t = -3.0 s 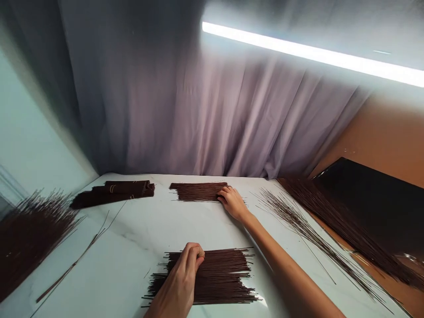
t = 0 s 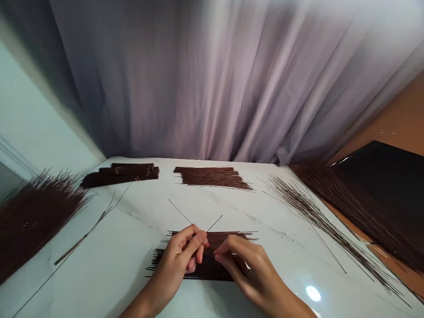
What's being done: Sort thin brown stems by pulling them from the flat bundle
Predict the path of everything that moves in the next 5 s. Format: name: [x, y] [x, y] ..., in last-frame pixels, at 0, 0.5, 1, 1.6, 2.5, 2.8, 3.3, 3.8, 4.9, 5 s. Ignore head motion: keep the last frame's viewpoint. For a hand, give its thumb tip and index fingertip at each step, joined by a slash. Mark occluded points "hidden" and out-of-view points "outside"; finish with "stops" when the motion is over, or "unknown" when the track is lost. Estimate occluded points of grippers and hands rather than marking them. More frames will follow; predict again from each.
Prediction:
thin brown stem: [206, 232] [211, 250] [210, 259] [206, 240] [192, 245] [192, 242] [205, 249] [204, 244] [188, 232] [188, 233]
thin brown stem: [190, 223] [207, 229] [202, 232] [213, 244] [184, 226] [189, 225] [220, 248] [233, 244] [197, 208] [199, 210]
left hand: [207, 230]/[205, 251] [215, 245]/[210, 273] [215, 249]/[211, 275] [209, 234]/[207, 250] [209, 242]/[200, 253] [212, 254]/[206, 260] [212, 246]/[201, 257] [211, 247]/[199, 258] [194, 220]/[195, 235] [195, 221]/[196, 235]
right hand: [223, 251]/[222, 261] [232, 237]/[229, 247] [222, 233]/[223, 241] [221, 247]/[221, 255] [251, 225]/[242, 216] [211, 253]/[192, 235] [231, 230]/[216, 229] [250, 225]/[254, 241] [195, 258]/[190, 260] [194, 261]/[190, 262]

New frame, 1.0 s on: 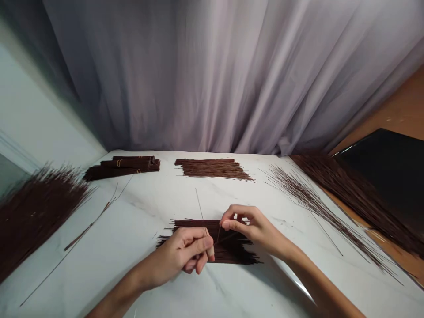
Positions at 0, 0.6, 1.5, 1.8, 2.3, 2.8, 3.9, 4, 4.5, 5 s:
thin brown stem: [211, 244] [207, 227] [193, 231] [194, 229] [206, 235] [205, 230] [189, 220] [190, 220] [304, 200] hidden
thin brown stem: [203, 219] [214, 230] [185, 215] [190, 213] [221, 234] [233, 230] [198, 197] [199, 199] [295, 193] hidden
left hand: [215, 234]/[212, 258] [209, 220]/[208, 236] [210, 228]/[201, 238] [213, 239]/[207, 245] [213, 232]/[202, 242] [211, 233]/[201, 243] [195, 208]/[196, 222] [195, 208]/[197, 222] [205, 226]/[209, 230] [204, 226]/[208, 232]
right hand: [223, 220]/[223, 228] [221, 232]/[221, 240] [251, 212]/[242, 203] [212, 237]/[193, 221] [231, 217]/[217, 216] [249, 212]/[253, 227] [197, 243]/[191, 245] [195, 245]/[192, 247] [297, 198]/[295, 202] [307, 206]/[318, 200]

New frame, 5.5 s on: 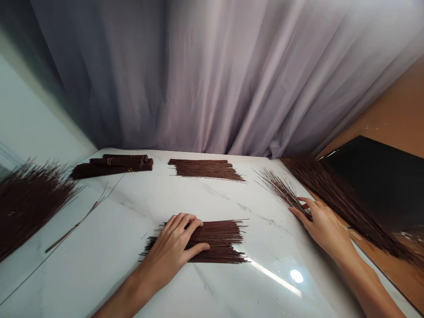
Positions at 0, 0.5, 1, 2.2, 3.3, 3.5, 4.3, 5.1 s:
thin brown stem: hidden hidden hidden [208, 218] [173, 224] [172, 225] [185, 225] [188, 217]
thin brown stem: hidden hidden hidden hidden hidden [206, 179] [198, 202] [180, 207]
left hand: [207, 242]/[205, 230] [197, 228]/[202, 232] [199, 230]/[204, 230] [201, 231]/[206, 225] [188, 223]/[196, 228] [189, 221]/[196, 227] [194, 214]/[199, 227] [192, 212]/[194, 229]
right hand: [292, 205]/[297, 200] [231, 228]/[225, 225] [232, 225]/[230, 229] [257, 218]/[252, 224] [221, 183]/[221, 183] [219, 177]/[221, 174] [224, 222]/[219, 220] [219, 235]/[208, 232]

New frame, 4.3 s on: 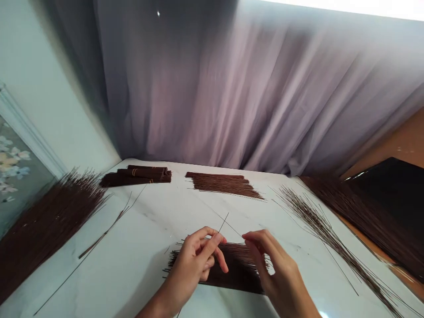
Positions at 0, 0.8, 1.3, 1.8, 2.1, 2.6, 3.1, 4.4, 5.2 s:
thin brown stem: [212, 244] [214, 235] [241, 282] [241, 288] [216, 240] [225, 255] [226, 252] [220, 249] [221, 254]
thin brown stem: [224, 220] [205, 224] [231, 243] [229, 253] [207, 227] [217, 235] [211, 234] stops
left hand: [222, 233]/[225, 246] [219, 230]/[220, 249] [250, 278]/[241, 306] [245, 274]/[240, 302] [224, 239]/[221, 260] [232, 252]/[225, 274] [230, 247]/[226, 269] [226, 246]/[221, 258] [230, 254]/[224, 263]
right hand: [253, 244]/[246, 241] [247, 258]/[234, 253] [256, 244]/[253, 255] [241, 245]/[243, 257] [247, 256]/[242, 269] [241, 240]/[239, 252] [242, 252]/[243, 263] [251, 256]/[249, 261] [263, 240]/[252, 230]

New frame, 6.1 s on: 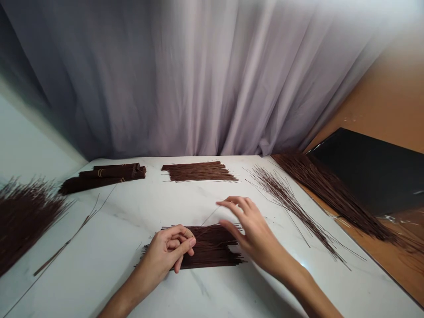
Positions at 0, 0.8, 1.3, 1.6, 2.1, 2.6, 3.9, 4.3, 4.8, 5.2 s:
thin brown stem: [191, 235] [197, 231] [200, 231] [192, 225] [207, 225] [296, 202] hidden hidden hidden hidden
thin brown stem: [207, 220] [217, 223] [220, 224] [221, 216] [224, 215] [289, 195] hidden hidden hidden hidden
left hand: [198, 237]/[195, 246] [196, 237]/[200, 230] [196, 239]/[201, 230] [193, 234]/[196, 223] [199, 239]/[196, 230] [187, 237]/[195, 235] [193, 238]/[197, 236] [193, 238]/[198, 236] [191, 237]/[196, 239] [188, 233]/[194, 238]
right hand: [226, 218]/[219, 206] [240, 209]/[234, 208] [240, 212]/[236, 212] [244, 200]/[241, 214] [210, 221]/[207, 233] [292, 196]/[295, 202] [212, 178]/[213, 178] [210, 184]/[213, 186] [194, 187]/[195, 182] [199, 182]/[200, 183]

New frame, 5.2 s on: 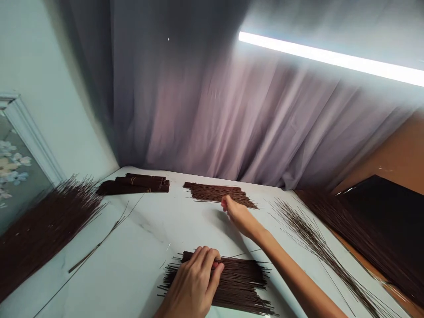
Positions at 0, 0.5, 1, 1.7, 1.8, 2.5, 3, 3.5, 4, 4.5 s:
thin brown stem: [223, 259] [222, 253] [217, 253] [219, 255] [219, 255] [209, 242] [211, 244] [226, 275] outside [233, 288]
thin brown stem: [220, 205] [221, 239] [211, 245] [205, 243] [205, 243] [200, 233] [201, 235] [220, 255] [234, 286] [219, 258]
left hand: [217, 261]/[222, 269] [222, 256]/[222, 268] [222, 253]/[220, 270] [223, 252]/[222, 264] [223, 251]/[221, 266] [210, 238]/[211, 253] [214, 241]/[211, 258] [231, 271]/[226, 294] [244, 313]/outside [233, 273]/[229, 292]
right hand: [223, 206]/[223, 208] [237, 258]/[235, 255] [227, 266]/[223, 269] [234, 266]/[227, 267] [234, 268]/[227, 268] [237, 273]/[229, 270] [239, 269]/[234, 275] [249, 273]/[243, 285] [245, 270]/[244, 284] [242, 282]/[244, 297]

